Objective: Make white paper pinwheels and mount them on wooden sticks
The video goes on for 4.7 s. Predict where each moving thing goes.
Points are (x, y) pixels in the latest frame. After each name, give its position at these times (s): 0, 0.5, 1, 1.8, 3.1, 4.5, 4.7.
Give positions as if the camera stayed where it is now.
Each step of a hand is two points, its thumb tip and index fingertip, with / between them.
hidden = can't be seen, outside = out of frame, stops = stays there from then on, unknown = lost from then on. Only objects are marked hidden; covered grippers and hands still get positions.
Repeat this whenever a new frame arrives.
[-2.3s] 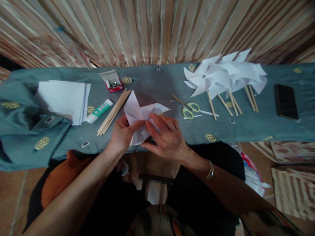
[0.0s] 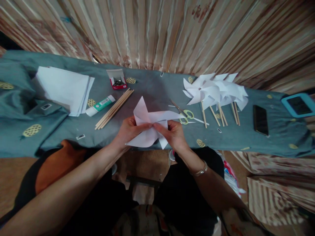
white paper pinwheel: (152, 125) (151, 124) (145, 118) (28, 73) (36, 75) (37, 76) (46, 78)
right hand: (154, 124)/(159, 132) (152, 123)/(157, 131) (171, 108)/(165, 115) (116, 80)/(118, 83) (116, 80)/(118, 82) (115, 79)/(116, 83) (120, 83)/(120, 86)

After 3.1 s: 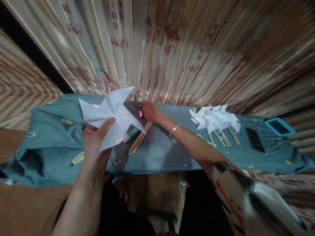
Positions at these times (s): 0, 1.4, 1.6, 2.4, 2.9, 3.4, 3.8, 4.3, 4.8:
white paper pinwheel: (114, 117) (114, 118) (118, 119) (162, 130) (163, 133) (173, 140) (175, 140) (180, 146) (180, 146)
small metal thumbtack: hidden hidden (148, 113) (178, 145) (179, 145) (180, 145) (186, 147) (182, 148) (181, 148)
left hand: (117, 119)/(111, 117) (117, 119)/(111, 116) (121, 120)/(114, 117) (165, 131)/(160, 128) (166, 133)/(160, 131) (176, 140)/(171, 133) (178, 142)/(172, 137) (183, 146)/(179, 142) (184, 148)/(180, 142)
right hand: (143, 112)/(143, 113) (143, 112)/(142, 114) (149, 115)/(147, 117) (180, 147)/(180, 146) (179, 145)/(177, 146) (182, 146)/(181, 147) (189, 147)/(188, 149) (185, 150)/(183, 151) (184, 150)/(182, 151)

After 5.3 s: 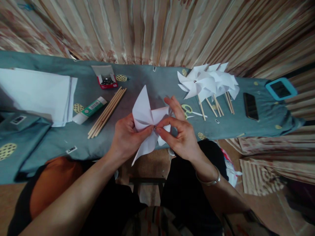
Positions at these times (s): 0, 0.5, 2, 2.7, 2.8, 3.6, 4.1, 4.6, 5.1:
white paper pinwheel: (152, 125) (153, 126) (154, 129) (144, 118) (143, 118) (149, 124) (151, 126) stops
left hand: (156, 127)/(152, 120) (157, 128)/(153, 119) (158, 131)/(152, 124) (146, 118)/(139, 116) (144, 118)/(138, 115) (153, 125)/(147, 122) (154, 127)/(148, 123) (157, 128)/(150, 123) (158, 128)/(150, 124)
right hand: (156, 129)/(157, 131) (156, 129)/(158, 129) (159, 134)/(158, 114) (167, 119)/(167, 119) (167, 119)/(166, 119) (159, 127)/(158, 124) (158, 129)/(160, 129) (156, 126)/(159, 127) (156, 126)/(159, 128)

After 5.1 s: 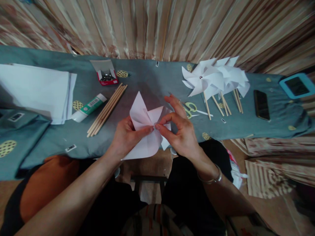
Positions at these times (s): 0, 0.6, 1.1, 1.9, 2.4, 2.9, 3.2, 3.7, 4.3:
white paper pinwheel: (152, 126) (151, 126) (131, 107) (140, 114) (151, 120) stops
small metal thumbtack: (155, 126) (154, 126) (168, 117) (156, 125) (154, 123) (155, 124) (154, 125) (153, 126) (155, 123)
left hand: (159, 127)/(151, 123) (160, 128)/(152, 123) (134, 109)/(128, 103) (141, 113)/(135, 103) (154, 121)/(149, 108) (157, 120)/(151, 108) (157, 123)/(150, 110) (155, 124)/(147, 108) (156, 124)/(148, 108)
right hand: (157, 125)/(160, 127) (157, 126)/(158, 127) (179, 115)/(175, 113) (162, 126)/(158, 128) (159, 125)/(156, 127) (157, 126)/(157, 127) (157, 126)/(156, 128) (154, 127)/(156, 125) (155, 125)/(160, 109)

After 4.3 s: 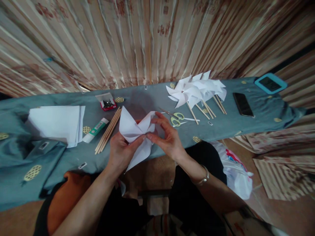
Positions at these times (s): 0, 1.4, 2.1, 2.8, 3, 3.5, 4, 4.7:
left hand: (148, 135)/(141, 124) (149, 131)/(145, 128) stops
right hand: (146, 136)/(150, 124) (148, 131)/(163, 106) (148, 133)/(161, 108) (147, 133)/(157, 113) stops

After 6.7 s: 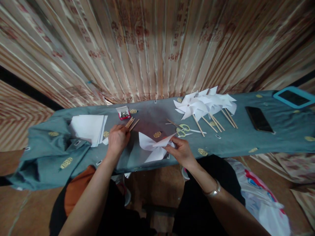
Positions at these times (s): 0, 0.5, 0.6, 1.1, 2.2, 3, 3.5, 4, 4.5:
white paper pinwheel: (157, 146) (165, 143) (164, 141) (168, 139) (167, 141) (165, 140) (159, 145) (150, 150) (150, 152)
small metal thumbtack: hidden hidden hidden hidden hidden hidden (159, 145) (150, 150) (150, 152)
wooden stick: (124, 130) (149, 137) (152, 138) (156, 147) (155, 148) (152, 150) (150, 162) (148, 177) (151, 179)
left hand: (128, 132)/(129, 134) (148, 142)/(148, 141) (151, 144)/(150, 143) (153, 149)/(151, 152) (154, 149)/(149, 156) (154, 152)/(153, 151) (156, 161)/(155, 160) (152, 172)/(153, 171) (154, 173)/(155, 171)
right hand: (163, 146)/(162, 146) (175, 145)/(169, 141) (177, 145)/(170, 139) (181, 140)/(176, 134) (177, 142)/(173, 136) (168, 138)/(167, 136) (162, 144)/(160, 142) (153, 150)/(154, 148) (154, 150)/(154, 148)

